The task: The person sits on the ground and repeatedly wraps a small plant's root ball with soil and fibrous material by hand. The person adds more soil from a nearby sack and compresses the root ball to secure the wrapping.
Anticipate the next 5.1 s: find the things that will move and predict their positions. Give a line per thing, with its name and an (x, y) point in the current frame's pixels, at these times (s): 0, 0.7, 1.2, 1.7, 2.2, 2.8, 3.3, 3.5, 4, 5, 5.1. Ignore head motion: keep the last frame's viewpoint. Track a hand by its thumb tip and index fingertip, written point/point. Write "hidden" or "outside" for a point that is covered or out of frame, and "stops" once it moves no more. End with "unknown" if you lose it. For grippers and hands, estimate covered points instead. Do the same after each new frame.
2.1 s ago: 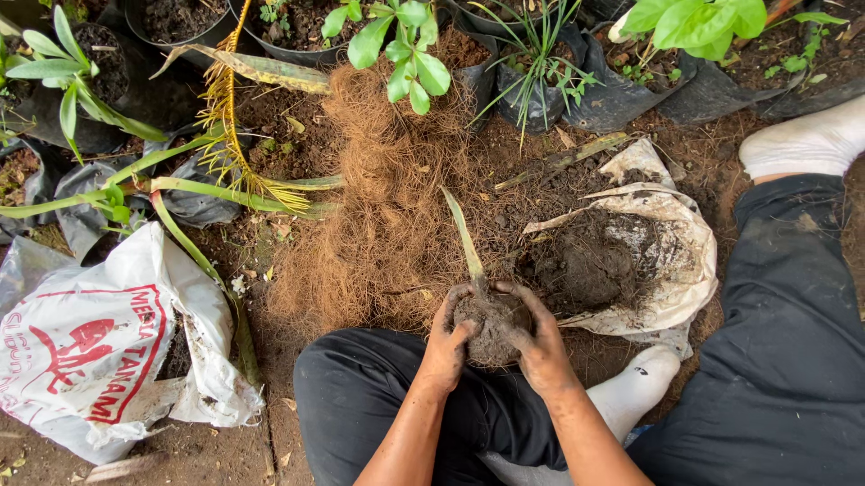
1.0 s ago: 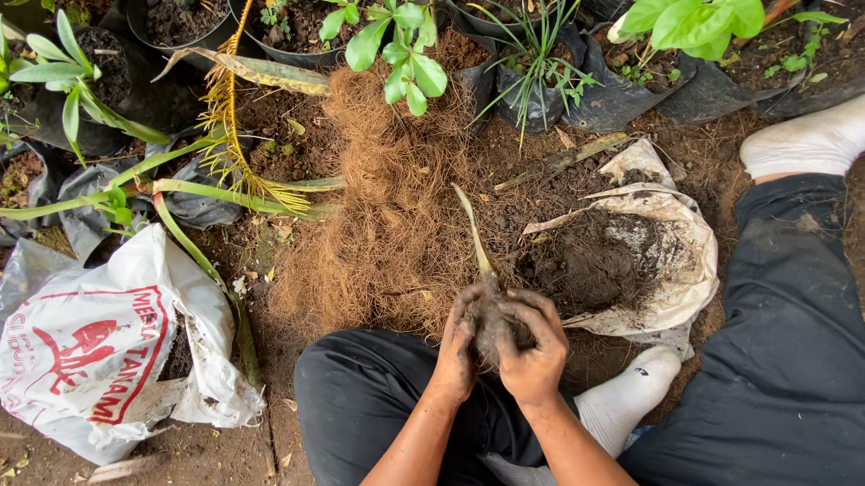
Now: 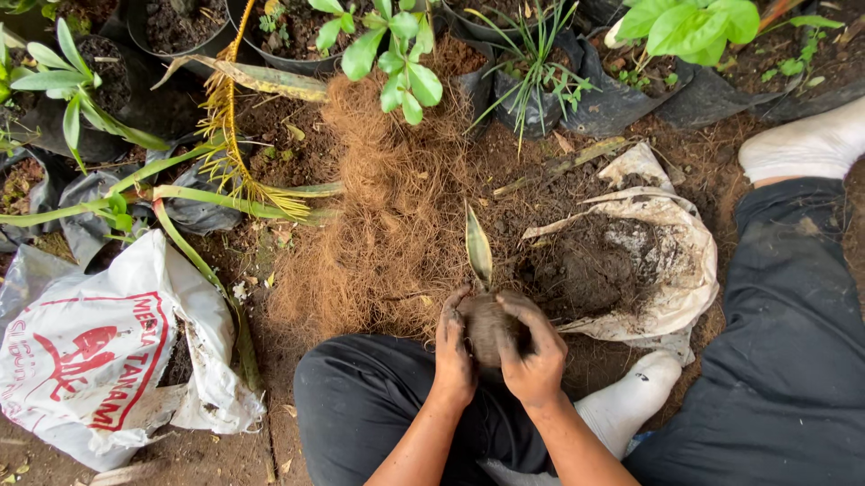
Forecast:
small plant with soil root ball: (489, 327) (495, 327) (482, 328) (494, 326) (471, 316) (477, 318) stops
lump of dark wet soil: (585, 270) (585, 270) (585, 270) (585, 270) (580, 265) (580, 268) (586, 283) (584, 283) (572, 261) (564, 267) (566, 270)
left hand: (451, 313)/(469, 289) (459, 309)/(483, 291) (448, 300)/(466, 294) (447, 310)/(475, 293) (436, 303)/(449, 286) (437, 301)/(454, 286) (442, 302)/(453, 287) (445, 303)/(453, 287) (444, 304)/(451, 289) (446, 304)/(445, 287) (449, 305)/(453, 288)
right hand: (496, 324)/(505, 303) (480, 337)/(509, 303) (495, 344)/(504, 294) (503, 333)/(512, 297) (537, 286)/(554, 254) (594, 264)/(599, 258) (597, 255)/(621, 250) (581, 252)/(611, 225) (592, 243)/(604, 231) (594, 261)/(616, 252) (599, 264)/(618, 250)

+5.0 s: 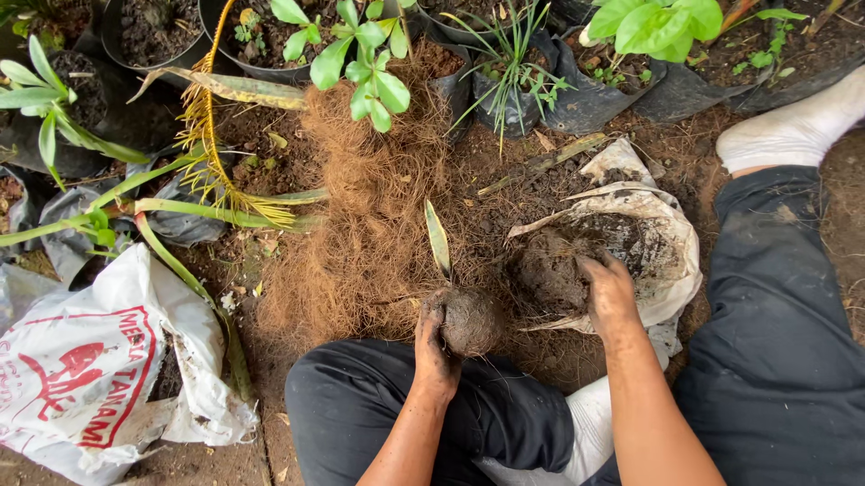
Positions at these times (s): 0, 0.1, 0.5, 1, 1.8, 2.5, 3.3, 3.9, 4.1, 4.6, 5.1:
small plant with soil root ball: (469, 320) (471, 323) (471, 323) (474, 323) (473, 323) (471, 318) (475, 325) (471, 320) (470, 318) (482, 320) (480, 334)
left hand: (435, 311)/(434, 294) (438, 312)/(443, 294) (439, 311)/(444, 293) (437, 309)/(443, 293) (435, 313)/(451, 294) (462, 331)/(449, 296) (465, 330)/(460, 296) (450, 339)/(450, 294) (467, 338)/(449, 295) (456, 314)/(436, 286) (444, 312)/(460, 310)
right hand: (581, 262)/(603, 252) (586, 264)/(605, 250) (552, 282)/(546, 268) (535, 254)/(562, 238) (494, 308)/(492, 277) (468, 327)/(475, 280) (469, 332)/(484, 296) (487, 335)/(491, 287) (485, 344)/(483, 284) (479, 338)/(494, 282) (459, 349)/(474, 306)

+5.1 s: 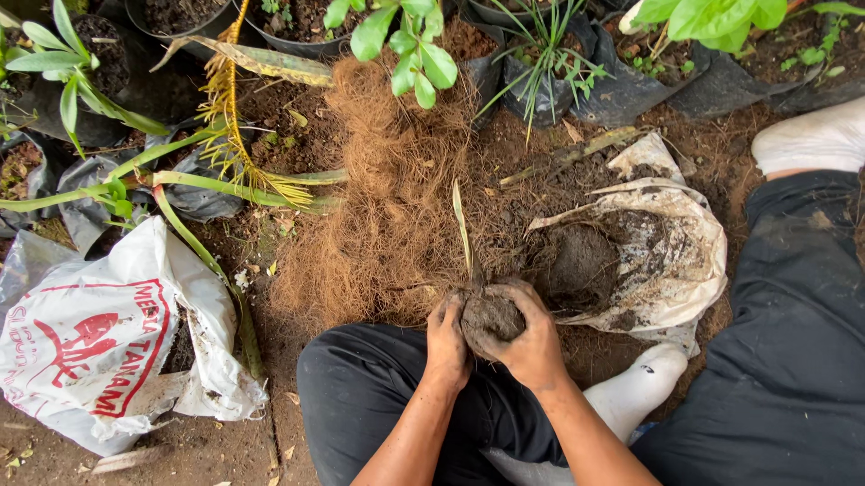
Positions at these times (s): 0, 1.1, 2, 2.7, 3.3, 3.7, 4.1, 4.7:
small plant with soil root ball: (492, 320) (496, 340) (500, 329) (492, 325) (499, 314) (497, 314) (502, 322) (505, 321)
left hand: (456, 297)/(471, 295) (477, 304)/(492, 290) (468, 297)/(491, 281) (445, 299)/(487, 293) (456, 314)/(463, 273) (462, 313)/(480, 280) (479, 319)/(484, 280) (479, 307)/(484, 285)
right hand: (471, 334)/(490, 291) (489, 350)/(504, 308) (513, 330)/(527, 293) (533, 298)/(530, 282) (510, 325)/(517, 275) (514, 314)/(523, 268) (532, 312)/(527, 281) (524, 308)/(517, 290)

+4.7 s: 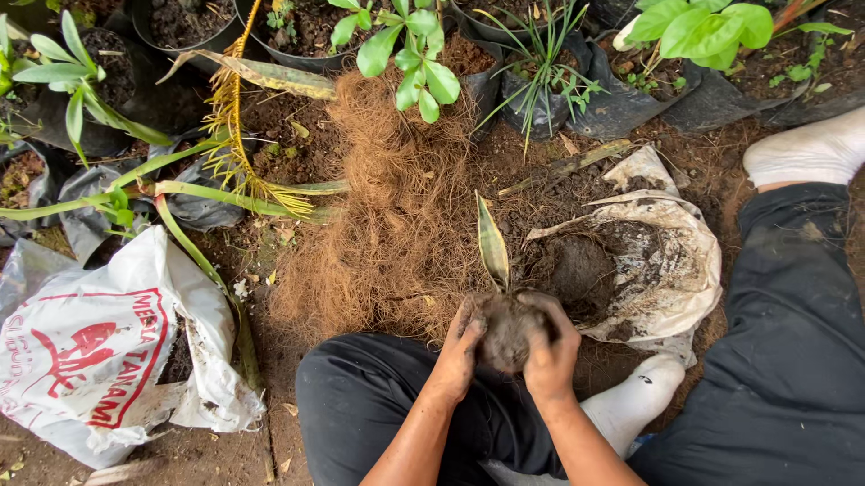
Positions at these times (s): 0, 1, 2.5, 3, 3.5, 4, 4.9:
small plant with soil root ball: (508, 331) (509, 327) (507, 343) (504, 344) (507, 349) (498, 338) (498, 333)
left hand: (483, 317)/(488, 295) (468, 321)/(470, 282) (474, 327)/(491, 297) (475, 313)/(492, 299) (473, 320)/(488, 297) (466, 314)/(484, 305) (455, 313)/(475, 296)
right hand: (527, 318)/(520, 301) (522, 314)/(522, 297) (496, 350)/(512, 318) (518, 341)/(521, 310) (528, 331)/(522, 310) (513, 351)/(516, 306) (492, 335)/(514, 302)

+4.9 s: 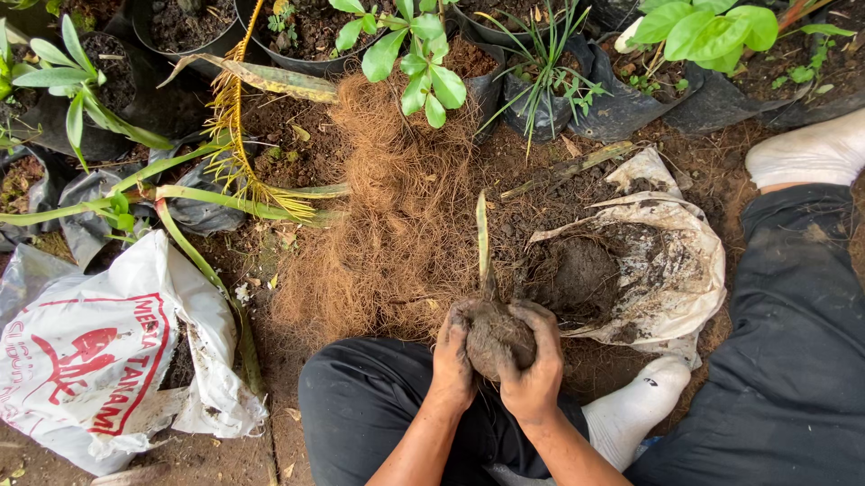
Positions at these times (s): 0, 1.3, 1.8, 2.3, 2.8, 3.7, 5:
small plant with soil root ball: (497, 339) (484, 337) (488, 341) (471, 324) (484, 325) stops
left hand: (454, 319)/(474, 302) (436, 312)/(470, 294) (443, 320)/(477, 304) (428, 307)/(457, 297) (446, 308)/(460, 296) (444, 306)/(460, 294) (472, 324)/(453, 293)
right hand: (492, 341)/(513, 307) (479, 363)/(501, 313) (463, 356)/(505, 316) (544, 223)/(577, 200) (537, 235)/(549, 215) (573, 238)/(550, 265) (489, 335)/(502, 284)

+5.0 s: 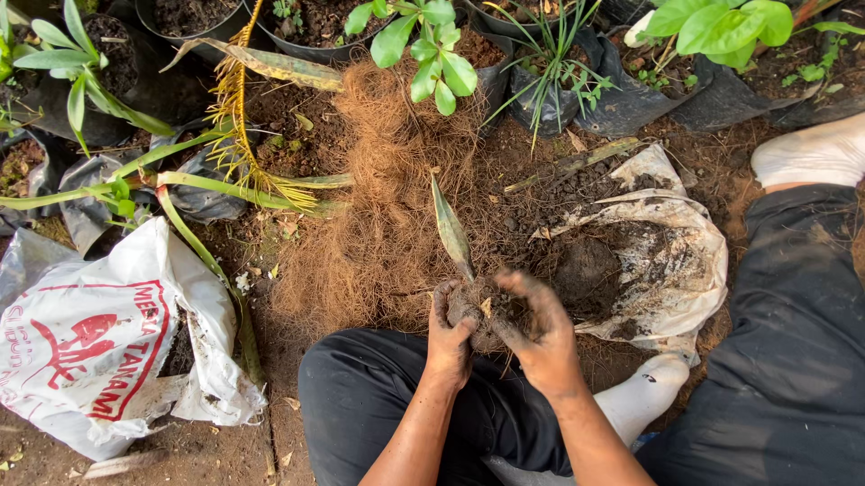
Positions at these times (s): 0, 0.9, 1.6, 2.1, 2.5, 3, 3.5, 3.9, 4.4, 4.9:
small plant with soil root ball: (487, 315) (501, 325) (503, 328) (503, 325) (513, 321) (510, 322) (513, 334) (517, 319) (516, 324) (508, 323)
left hand: (478, 315)/(459, 285) (495, 333)/(483, 285) (492, 309)/(489, 287) (472, 295)/(481, 279) (480, 306)/(491, 279) (507, 310)/(489, 282) (487, 305)/(497, 297) (497, 307)/(503, 285) (487, 296)/(504, 287) (481, 296)/(489, 277)
right hand: (496, 327)/(511, 276) (501, 323)/(507, 287) (507, 320)/(510, 298) (507, 330)/(521, 285) (546, 314)/(545, 275) (523, 320)/(524, 299) (505, 347)/(526, 307) (513, 329)/(528, 300) (521, 328)/(535, 293) (497, 349)/(514, 306)

